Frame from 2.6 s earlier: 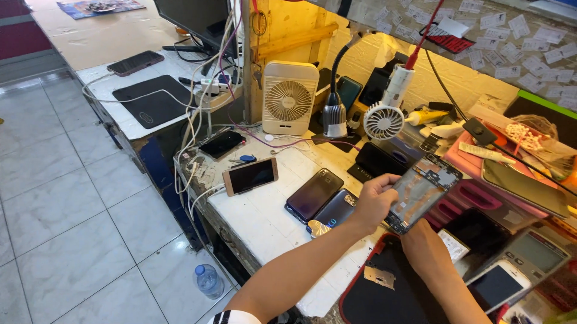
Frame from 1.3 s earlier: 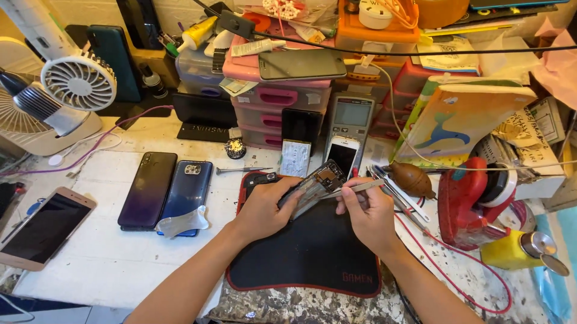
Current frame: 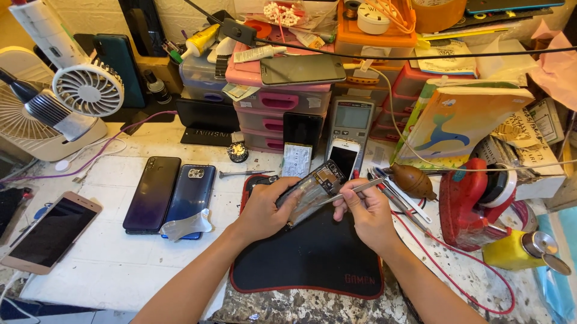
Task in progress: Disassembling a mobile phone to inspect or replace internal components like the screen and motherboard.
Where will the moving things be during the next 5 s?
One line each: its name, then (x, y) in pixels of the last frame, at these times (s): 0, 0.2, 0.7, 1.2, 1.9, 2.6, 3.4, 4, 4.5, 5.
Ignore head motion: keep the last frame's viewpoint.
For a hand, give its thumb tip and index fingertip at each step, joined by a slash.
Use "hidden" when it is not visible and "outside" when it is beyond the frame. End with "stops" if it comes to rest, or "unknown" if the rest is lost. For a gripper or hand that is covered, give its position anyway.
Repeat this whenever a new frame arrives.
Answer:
opened phone chassis with exposed motherboard: (309, 193) (309, 196) (310, 196) (309, 198) (308, 200) (302, 195) (299, 178) (295, 169) (317, 188) (317, 195)
metal tweezers: (349, 192) (349, 193) (350, 196) (351, 197) (351, 200) (354, 203) (354, 221) (362, 234) (366, 227) (366, 227)
left hand: (298, 194)/(302, 185) (298, 191)/(304, 185) (296, 189)/(304, 186) (297, 188)/(306, 185) (297, 191)/(308, 186) (290, 185)/(300, 183) (279, 174)/(290, 171) (276, 173)/(286, 166) (300, 190)/(306, 183) (294, 195)/(301, 192)
right hand: (348, 189)/(341, 191) (349, 190)/(341, 193) (350, 192)/(344, 196) (352, 193)/(344, 198) (352, 195)/(345, 201) (351, 201)/(345, 205) (345, 222)/(363, 231) (355, 232)/(369, 232) (333, 200)/(335, 198) (336, 200)/(340, 204)

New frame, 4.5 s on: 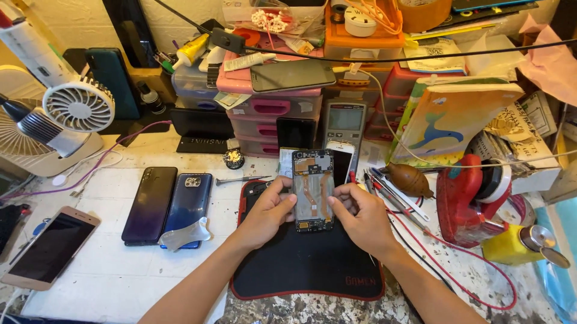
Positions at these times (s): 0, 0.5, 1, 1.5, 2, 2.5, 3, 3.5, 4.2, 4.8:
opened phone chassis with exposed motherboard: (314, 190) (314, 197) (305, 201) (305, 201) (302, 208) (296, 210) (295, 213) (295, 214) (293, 221) (305, 228)
left hand: (297, 193)/(303, 186) (291, 198)/(298, 195) (297, 193)/(303, 192) (297, 196)/(301, 191) (308, 203)/(304, 189) (306, 203)/(303, 193) (306, 211)/(301, 197) (306, 212)/(302, 200) (307, 209)/(302, 206) (321, 217)/(321, 209)
right hand: (331, 201)/(333, 199) (333, 201)/(338, 205) (322, 212)/(325, 213) (320, 215)/(322, 216) (315, 225)/(309, 221) (312, 229)/(306, 223) (311, 234)/(306, 229) (311, 234)/(306, 231) (311, 234)/(306, 240) (319, 217)/(321, 226)

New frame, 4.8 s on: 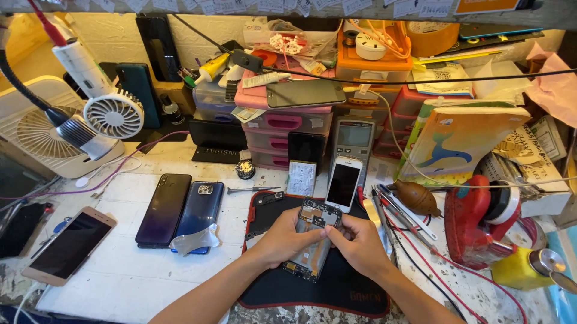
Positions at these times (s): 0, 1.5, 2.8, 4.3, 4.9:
opened phone chassis with exposed motherboard: (312, 239) (314, 235) (318, 231) (312, 224) (341, 194)
left hand: (328, 230)/(329, 221) (322, 227)/(325, 216) (324, 231)/(324, 225) (318, 223)/(319, 207) (304, 204)/(308, 182)
right hand: (326, 230)/(327, 239) (331, 227)/(321, 227) (332, 236)/(335, 238) (323, 237)/(323, 219) (364, 198)/(356, 202)

